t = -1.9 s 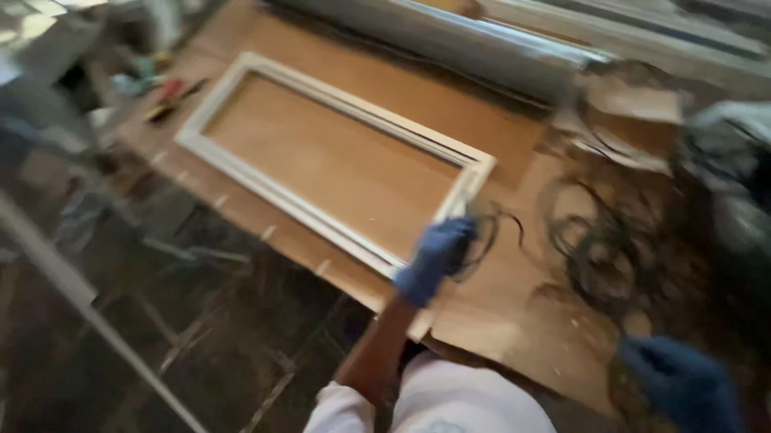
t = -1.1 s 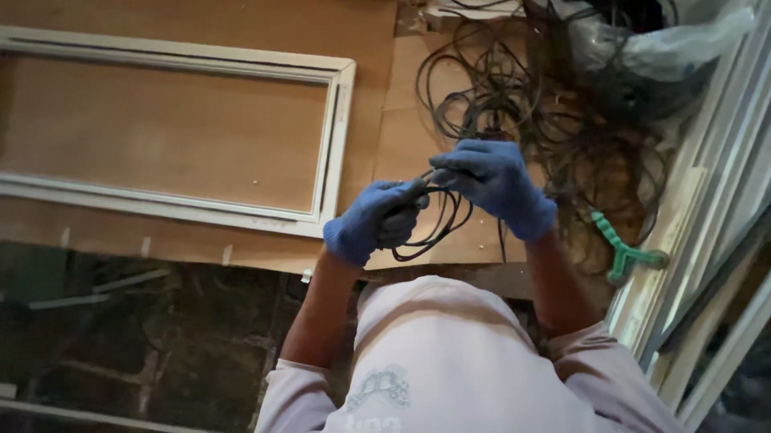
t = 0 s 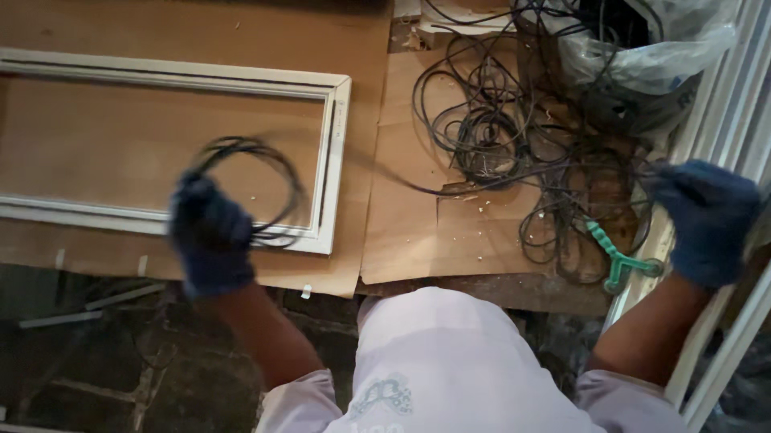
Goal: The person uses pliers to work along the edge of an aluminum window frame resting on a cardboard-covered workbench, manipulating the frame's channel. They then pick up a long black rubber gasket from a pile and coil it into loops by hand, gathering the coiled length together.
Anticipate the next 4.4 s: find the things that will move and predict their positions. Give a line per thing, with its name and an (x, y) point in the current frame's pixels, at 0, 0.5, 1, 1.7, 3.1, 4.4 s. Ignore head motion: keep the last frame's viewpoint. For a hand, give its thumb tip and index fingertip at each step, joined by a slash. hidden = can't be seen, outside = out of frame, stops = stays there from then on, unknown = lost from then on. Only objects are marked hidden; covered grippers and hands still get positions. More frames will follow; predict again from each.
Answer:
long black rubber gasket: (251, 190) (399, 208) (440, 228) (435, 221) (399, 214) (428, 222)
left hand: (181, 187)/(196, 198) (389, 187)/(402, 196) (417, 210)/(418, 232) (425, 212)/(429, 231) (357, 184)/(355, 208) (432, 199)/(440, 216)
right hand: (648, 184)/(651, 178) (444, 249)/(442, 233) (473, 192)/(475, 177) (509, 189)/(517, 171) (459, 202)/(451, 201) (436, 230)/(438, 210)

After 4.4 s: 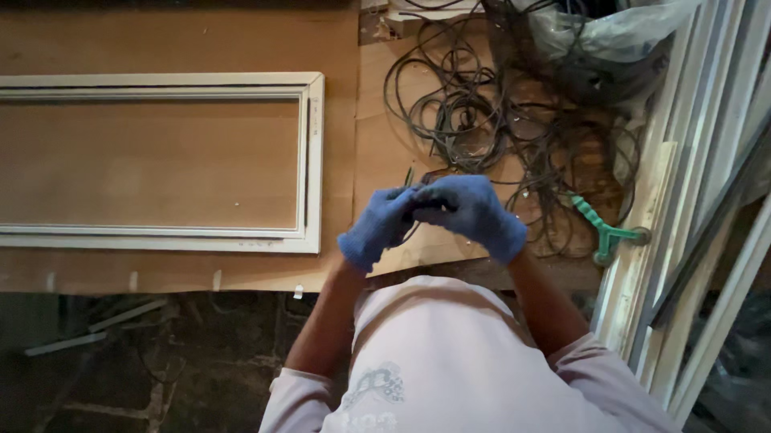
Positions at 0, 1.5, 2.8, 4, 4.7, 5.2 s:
long black rubber gasket: (412, 210) (136, 227) (196, 215) (235, 211) (162, 248) (160, 224)
left hand: (414, 188)/(424, 204) (52, 297)/(99, 314) (150, 228)/(174, 238) (196, 221)/(215, 218) (110, 291)/(148, 289) (109, 269)/(148, 279)
right hand: (420, 218)/(420, 198) (575, 151)/(578, 110) (551, 158)/(541, 133) (513, 180)/(513, 156) (529, 174)/(518, 180) outside

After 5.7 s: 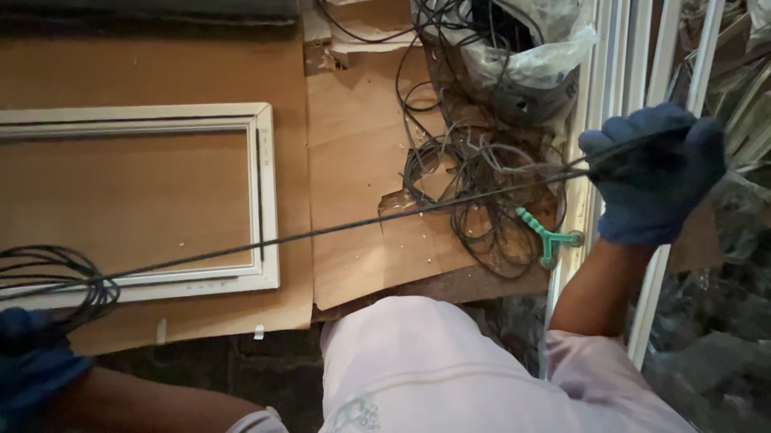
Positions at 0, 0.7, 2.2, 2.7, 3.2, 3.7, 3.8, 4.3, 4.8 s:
long black rubber gasket: (60, 284) (89, 278) (334, 221) (374, 200) (396, 209) (395, 220) (390, 222) (378, 223) (379, 219)
left hand: outside/(47, 340) (44, 304)/(91, 322) (354, 230)/(356, 240) (405, 217)/(399, 207) (397, 219)/(402, 216) (404, 256)/(396, 251) (400, 251)/(396, 246) (388, 242)/(388, 233) (386, 237)/(385, 236)
right hand: (726, 132)/(684, 156) (594, 132)/(585, 108) (429, 187)/(415, 168) (427, 205)/(433, 166) (408, 217)/(415, 177) (395, 207)/(405, 176) (390, 207)/(404, 176) (400, 248)/(393, 241) (443, 229)/(431, 246)

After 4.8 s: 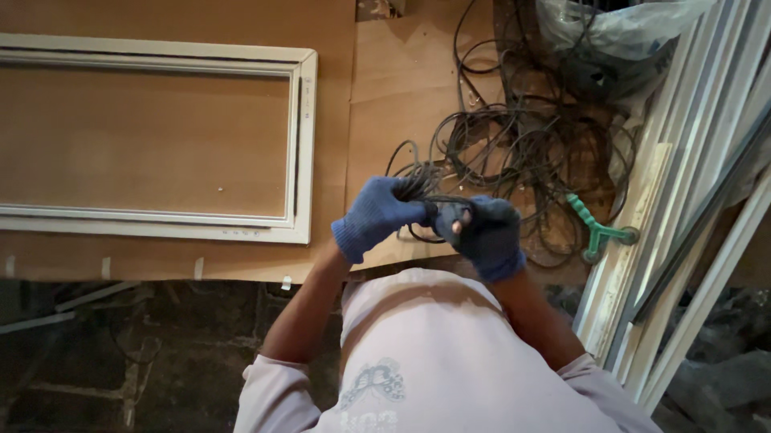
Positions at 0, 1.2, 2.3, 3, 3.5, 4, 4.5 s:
long black rubber gasket: (419, 189) (404, 211) (435, 186) (502, 159) (695, 149) (490, 162) (433, 182)
left hand: (424, 209)/(423, 207) (401, 232)/(401, 223) (395, 190)/(400, 190) (353, 132)/(368, 135) (385, 63)/(376, 53) (510, 169)/(507, 143) (455, 194)/(432, 198)
right hand: (487, 209)/(471, 225) (413, 233)/(401, 211) (483, 188)/(474, 183) outside (748, 170)/(746, 140) (500, 140)/(495, 132) (452, 185)/(448, 161)

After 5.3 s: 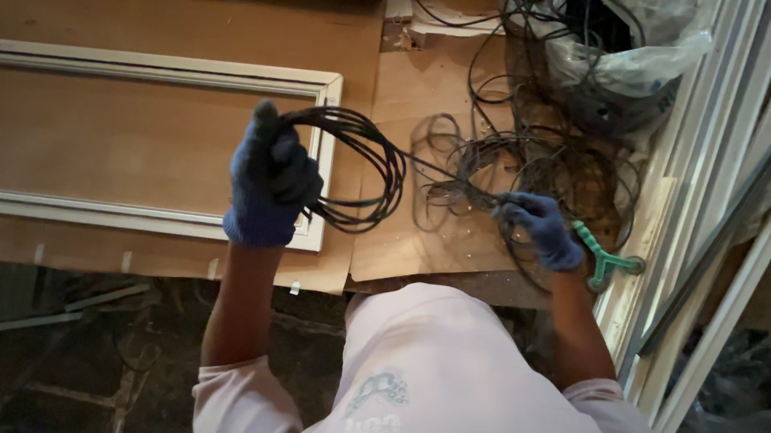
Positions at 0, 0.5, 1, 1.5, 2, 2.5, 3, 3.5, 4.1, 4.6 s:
long black rubber gasket: (347, 168) (387, 164) (411, 187) (416, 196) (414, 214) (367, 212) (279, 180) (358, 185) (385, 186) (418, 190)
left hand: (254, 107)/(271, 156) (359, 141)/(377, 163) (400, 150)/(407, 183) (407, 157)/(406, 200) (417, 190)/(420, 207) (341, 195)/(334, 223) (211, 152)/(217, 192) (335, 147)/(323, 183) (382, 160)/(382, 184) (417, 162)/(424, 176)
right hand: (507, 207)/(499, 197) (400, 248)/(390, 231) (417, 223)/(406, 206) (406, 198)/(419, 157) (420, 192)/(421, 176) (482, 218)/(478, 202) (587, 201)/(577, 180) (403, 236)/(397, 233) (430, 242)/(431, 231) (426, 234)/(419, 218)

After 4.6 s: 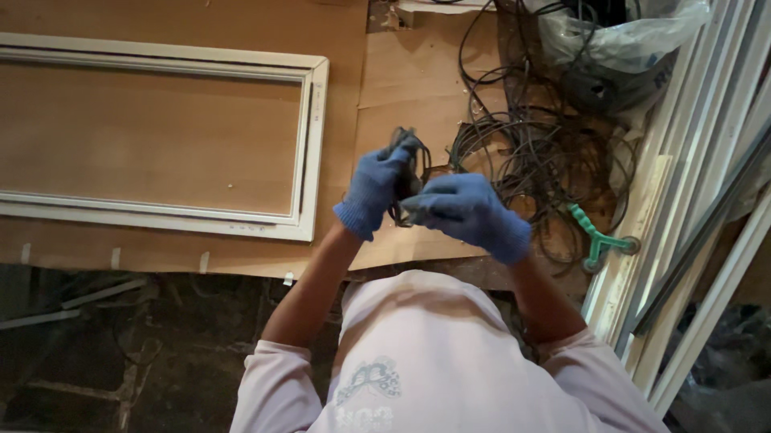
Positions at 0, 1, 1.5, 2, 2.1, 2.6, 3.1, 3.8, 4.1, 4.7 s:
long black rubber gasket: (410, 174) (417, 194) (424, 208) (307, 175) (341, 183) (385, 213) (342, 178) (377, 172) (364, 171) (410, 215)
left hand: (407, 145)/(415, 159) (419, 168)/(425, 190) (433, 176)/(419, 213) (248, 153)/(256, 195) (293, 158)/(293, 193) (368, 190)/(358, 217) (310, 152)/(311, 189) (382, 177)/(391, 191) (366, 164)/(376, 185) (400, 184)/(420, 224)
right hand: (418, 219)/(411, 203) (422, 196)/(432, 182) (441, 175)/(448, 160) (558, 178)/(559, 165) (521, 176)/(524, 164) (384, 194)/(371, 178) (429, 187)/(427, 176) (498, 160)/(497, 145) (444, 233)/(437, 221) (419, 206)/(414, 187)

